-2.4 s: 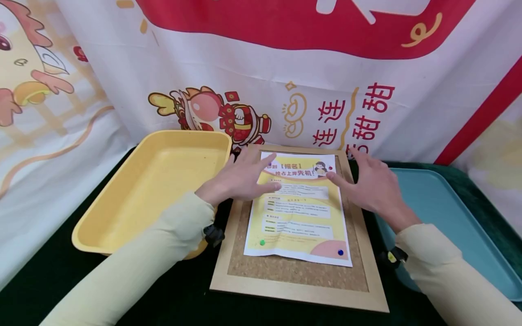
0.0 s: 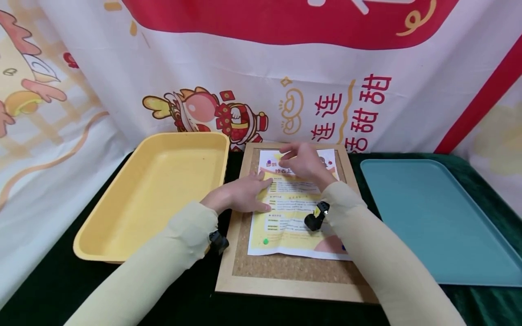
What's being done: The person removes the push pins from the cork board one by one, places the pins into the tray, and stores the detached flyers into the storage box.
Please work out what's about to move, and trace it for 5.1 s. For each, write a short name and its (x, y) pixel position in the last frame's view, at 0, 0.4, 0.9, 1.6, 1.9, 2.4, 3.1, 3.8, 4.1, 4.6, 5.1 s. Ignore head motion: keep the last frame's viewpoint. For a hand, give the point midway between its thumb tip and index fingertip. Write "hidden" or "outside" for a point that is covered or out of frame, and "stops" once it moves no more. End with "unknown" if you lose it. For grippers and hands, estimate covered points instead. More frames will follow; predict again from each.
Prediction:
right hand: (275, 158) (274, 162) (270, 162) stops

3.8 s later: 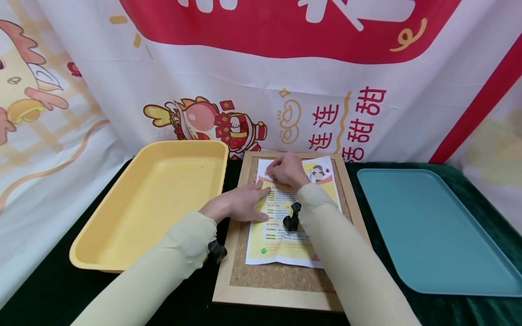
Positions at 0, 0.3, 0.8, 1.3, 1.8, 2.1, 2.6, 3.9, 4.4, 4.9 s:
right hand: (264, 173) (264, 173) (266, 172) (267, 171) (268, 170) (276, 167) (292, 162) (313, 159) (324, 156) (340, 154)

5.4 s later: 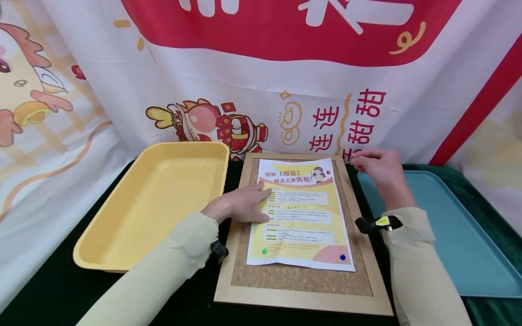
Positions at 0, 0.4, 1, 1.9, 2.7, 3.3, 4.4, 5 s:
right hand: (347, 154) (354, 153) (357, 156) (367, 170) (370, 176) stops

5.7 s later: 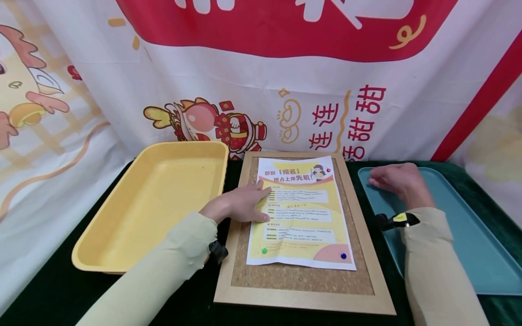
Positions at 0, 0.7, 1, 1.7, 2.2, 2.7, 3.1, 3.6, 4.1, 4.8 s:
right hand: (368, 169) (344, 158) (337, 159) (326, 162) (325, 166) (324, 170) (323, 171) (323, 171) (322, 172) (328, 167)

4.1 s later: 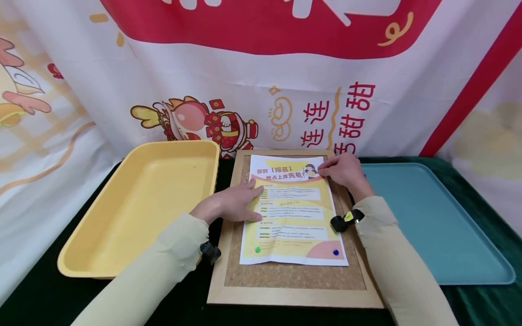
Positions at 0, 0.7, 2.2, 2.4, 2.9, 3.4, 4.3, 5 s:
red push pin: (319, 169) (325, 166) hidden hidden (370, 183) (370, 182) hidden hidden
right hand: (314, 169) (320, 165) (360, 160) (363, 167) (365, 175) (366, 178) (366, 178) (363, 174)

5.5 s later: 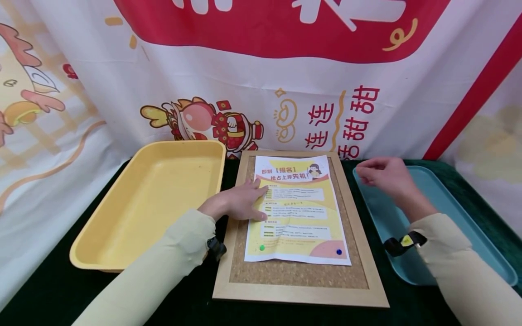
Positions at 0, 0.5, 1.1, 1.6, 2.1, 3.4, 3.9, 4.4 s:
right hand: (352, 166) (334, 171) (310, 185) (287, 204) (272, 221) (261, 246) (259, 248) (258, 249)

